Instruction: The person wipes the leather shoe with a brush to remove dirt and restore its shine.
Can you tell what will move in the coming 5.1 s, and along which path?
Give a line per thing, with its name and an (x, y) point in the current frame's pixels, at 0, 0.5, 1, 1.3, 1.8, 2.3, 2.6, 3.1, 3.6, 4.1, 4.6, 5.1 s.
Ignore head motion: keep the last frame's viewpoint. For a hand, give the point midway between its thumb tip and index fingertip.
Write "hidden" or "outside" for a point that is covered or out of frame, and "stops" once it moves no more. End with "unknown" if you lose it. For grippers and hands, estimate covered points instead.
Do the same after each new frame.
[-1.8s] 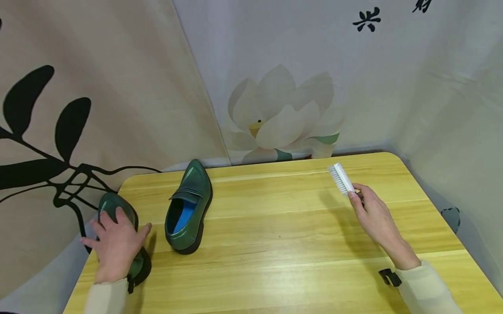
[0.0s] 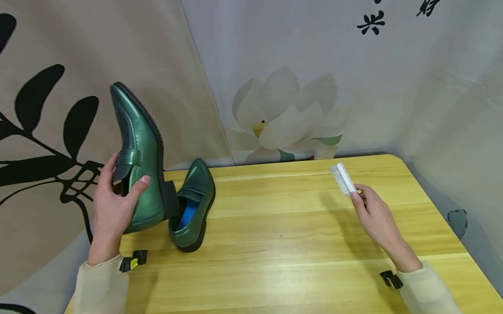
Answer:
green leather loafer: (143, 166) (232, 171) (280, 197) (297, 203) (304, 209) (305, 211) (303, 208) (300, 206) (306, 202) stops
white shoe brush with blue handle: (347, 184) (352, 185) (353, 186) (348, 185) (337, 188) (333, 189) (328, 185) (325, 180) (336, 182) (332, 186) (294, 218) (294, 219)
left hand: (127, 165) (215, 164) (268, 187) (286, 196) (296, 200) (296, 201) (283, 200) (269, 207) (277, 199) (275, 194) (272, 195) (272, 197)
right hand: (347, 189) (351, 190) (354, 192) (348, 189) (333, 192) (326, 194) (322, 190) (319, 186) (329, 187) (329, 187) (292, 218) (294, 217)

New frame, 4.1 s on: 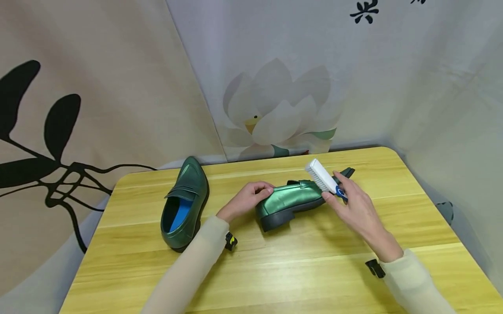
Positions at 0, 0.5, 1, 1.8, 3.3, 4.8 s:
white shoe brush with blue handle: (327, 181) (289, 215) (289, 216) (310, 212) (299, 209) (303, 208)
right hand: (324, 183) (286, 216) (288, 215) (304, 212) (295, 210) (301, 207)

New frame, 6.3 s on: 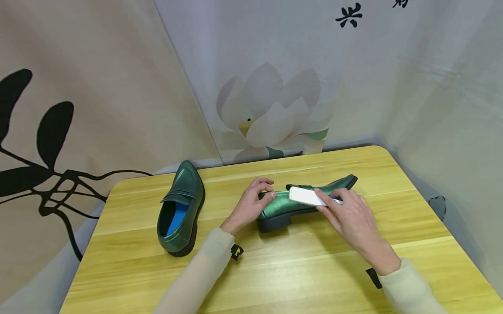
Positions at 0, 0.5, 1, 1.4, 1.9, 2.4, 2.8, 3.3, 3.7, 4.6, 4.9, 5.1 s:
white shoe brush with blue handle: (315, 199) (322, 203) (348, 188) (353, 190) (345, 199) (363, 184) (340, 196) (361, 179) (348, 188) (347, 198) (368, 180) (365, 179)
right hand: (312, 198) (321, 203) (346, 192) (352, 191) (346, 198) (359, 186) (339, 197) (359, 182) (347, 189) (348, 200) (366, 185) (362, 184)

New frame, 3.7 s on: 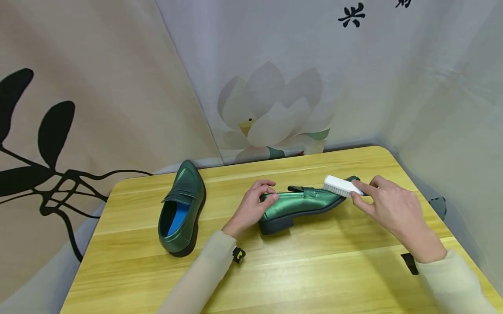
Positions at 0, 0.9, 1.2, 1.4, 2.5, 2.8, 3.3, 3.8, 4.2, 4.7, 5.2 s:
white shoe brush with blue handle: (349, 188) (348, 199) (369, 180) (366, 180) (303, 201) (306, 201) (294, 211) (297, 216) (314, 213) (317, 209) (307, 207)
right hand: (349, 190) (349, 201) (367, 186) (364, 185) (301, 202) (302, 202) (293, 211) (295, 216) (310, 213) (314, 209) (308, 208)

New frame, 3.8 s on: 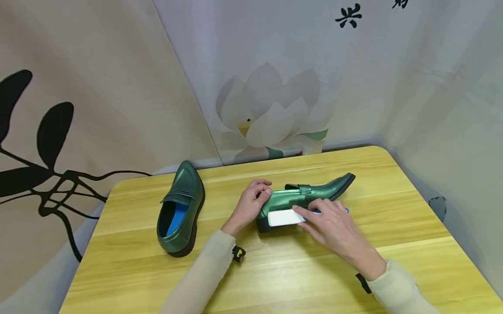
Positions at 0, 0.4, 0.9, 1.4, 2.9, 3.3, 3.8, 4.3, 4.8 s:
green leather loafer: (302, 197) (302, 198) (301, 197) (302, 197) (302, 201) (301, 200) (302, 201) (287, 185) (290, 190)
white shoe brush with blue handle: (295, 216) (312, 213) (315, 208) (305, 207) (349, 187) (364, 178) (366, 177) (362, 176) (359, 176)
right hand: (293, 216) (308, 213) (312, 209) (306, 208) (350, 190) (362, 182) (367, 179) (364, 179) (361, 179)

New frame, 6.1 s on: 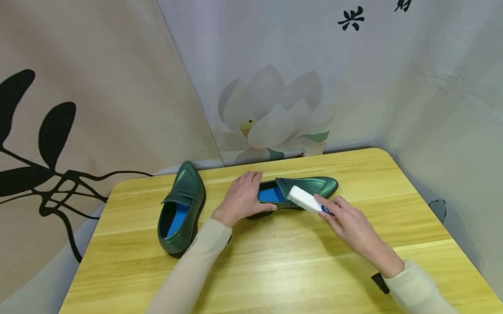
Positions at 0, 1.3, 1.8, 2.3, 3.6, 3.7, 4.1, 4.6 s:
white shoe brush with blue handle: (311, 203) (297, 195) (299, 198) (314, 207) (319, 206) (323, 200) (314, 198) (310, 197)
right hand: (314, 206) (297, 197) (300, 200) (316, 210) (322, 210) (324, 206) (317, 202) (314, 201)

